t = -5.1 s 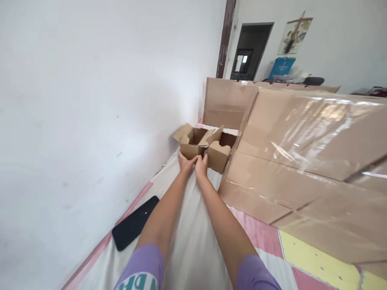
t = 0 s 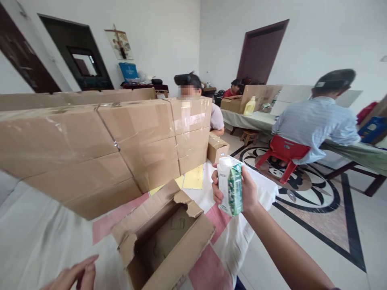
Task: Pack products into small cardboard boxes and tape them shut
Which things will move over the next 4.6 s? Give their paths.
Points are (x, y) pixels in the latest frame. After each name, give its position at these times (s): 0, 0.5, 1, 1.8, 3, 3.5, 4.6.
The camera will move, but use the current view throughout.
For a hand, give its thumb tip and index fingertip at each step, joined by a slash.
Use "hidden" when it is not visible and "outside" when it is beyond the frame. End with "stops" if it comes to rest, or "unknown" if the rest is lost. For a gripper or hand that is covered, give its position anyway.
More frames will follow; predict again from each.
small cardboard box with old tape: (164, 242) (164, 242) (164, 237) (169, 241) (158, 236) stops
green and white milk carton: (230, 186) (151, 235) (159, 234) (156, 236) hidden hidden hidden
white tape dispenser: hidden hidden (213, 194) (213, 194) (227, 191) (223, 192) (225, 193)
right hand: (240, 165)/(210, 166) (163, 237)/(152, 228) (169, 232)/(158, 232) (201, 237)/(192, 207) (233, 180)/(231, 177) (226, 187)/(226, 183) (231, 190)/(236, 190)

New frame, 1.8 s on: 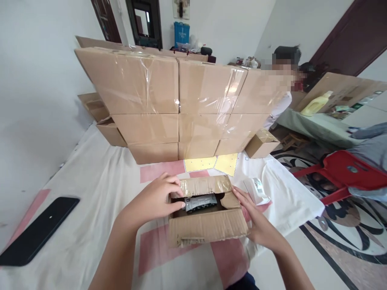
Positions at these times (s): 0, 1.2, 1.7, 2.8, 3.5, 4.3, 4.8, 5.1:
small cardboard box with old tape: (207, 211) (199, 203) stops
white tape dispenser: (257, 191) (271, 191) (260, 190) (262, 192) stops
left hand: (184, 202)/(183, 202) (277, 219)/(267, 187) (264, 210)/(255, 184) (263, 208)/(255, 185) (266, 208)/(260, 187) (264, 208)/(262, 185) stops
right hand: (235, 221)/(233, 191) (280, 182)/(276, 178) (269, 187)/(268, 182) (272, 192)/(279, 193) (264, 191)/(275, 200) (271, 203)/(275, 206) (270, 208)/(275, 215) (272, 207)/(271, 215)

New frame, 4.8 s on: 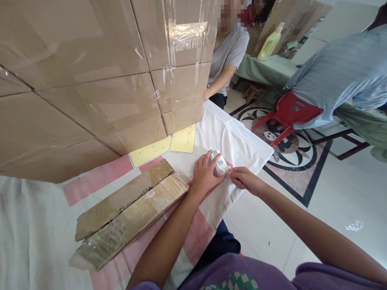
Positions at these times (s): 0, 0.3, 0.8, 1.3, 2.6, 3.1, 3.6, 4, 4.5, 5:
small cardboard box with old tape: (130, 213) (130, 213) (130, 213) (130, 213) (144, 210) (146, 206) (146, 198) (158, 207) (249, 113) (218, 97)
left hand: (225, 174)/(220, 155) (223, 175)/(221, 155) (228, 180)/(222, 157) (203, 223)/(202, 214) (92, 241)/(96, 235) (95, 235)/(91, 235) (94, 222)/(78, 219) (104, 208)/(98, 205) (98, 213)/(96, 211) (25, 236)/(27, 232)
right hand: (227, 174)/(232, 179) (228, 173)/(230, 179) (234, 182)/(236, 186) (196, 233)/(199, 222) (150, 218)/(139, 200) (151, 217)/(140, 200) (169, 201)/(163, 161) (190, 219)/(185, 192) (258, 122)/(272, 114) (213, 110)/(213, 108)

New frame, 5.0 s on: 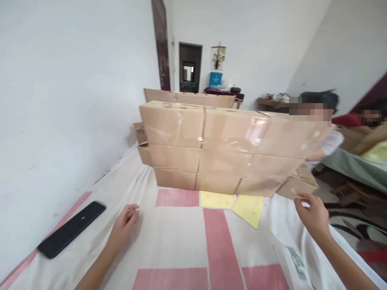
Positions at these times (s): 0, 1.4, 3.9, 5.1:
small cardboard box: (140, 133) (142, 133) (209, 213) hidden
purple tissue pack: hidden (139, 140) hidden (217, 236)
left hand: (139, 213)/(138, 210) (143, 140)/(130, 135) (194, 233)/(188, 207) unknown
right hand: (296, 197)/(294, 195) (133, 143)/(144, 138) unknown

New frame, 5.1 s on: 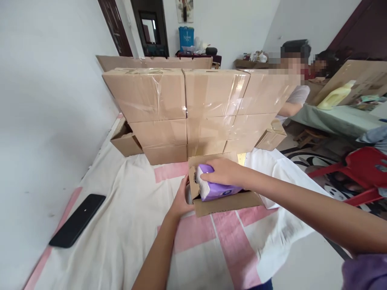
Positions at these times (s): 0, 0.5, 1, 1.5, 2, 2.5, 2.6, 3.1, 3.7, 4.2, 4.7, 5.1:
small cardboard box: hidden (217, 181) (216, 183) (216, 186) (219, 187) (217, 180) (216, 179) (219, 184) (219, 186) stops
purple tissue pack: (215, 183) (208, 182) (203, 182) (209, 181) (224, 174) (224, 174) (224, 174) hidden hidden hidden hidden hidden
right hand: (202, 176)/(207, 173) (198, 181)/(207, 176) (203, 196)/(206, 178) (217, 175)/(217, 181) (242, 175)/(233, 178) (244, 178)/(246, 161) (242, 177)/(245, 157) (247, 176)/(237, 169) (291, 198)/(289, 193) (282, 192)/(280, 189) (274, 195)/(273, 186) (276, 199)/(279, 190)

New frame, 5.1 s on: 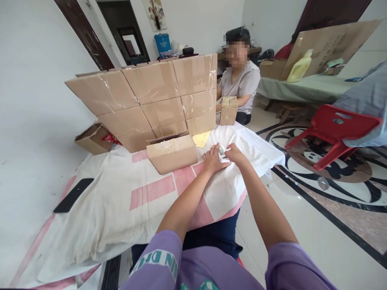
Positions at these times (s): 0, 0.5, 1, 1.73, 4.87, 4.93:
left hand: (230, 163)/(219, 142) (229, 163)/(219, 143) (228, 162)/(220, 145) (226, 162)/(227, 163) unknown
right hand: (224, 155)/(227, 148) (226, 162)/(230, 157) unknown

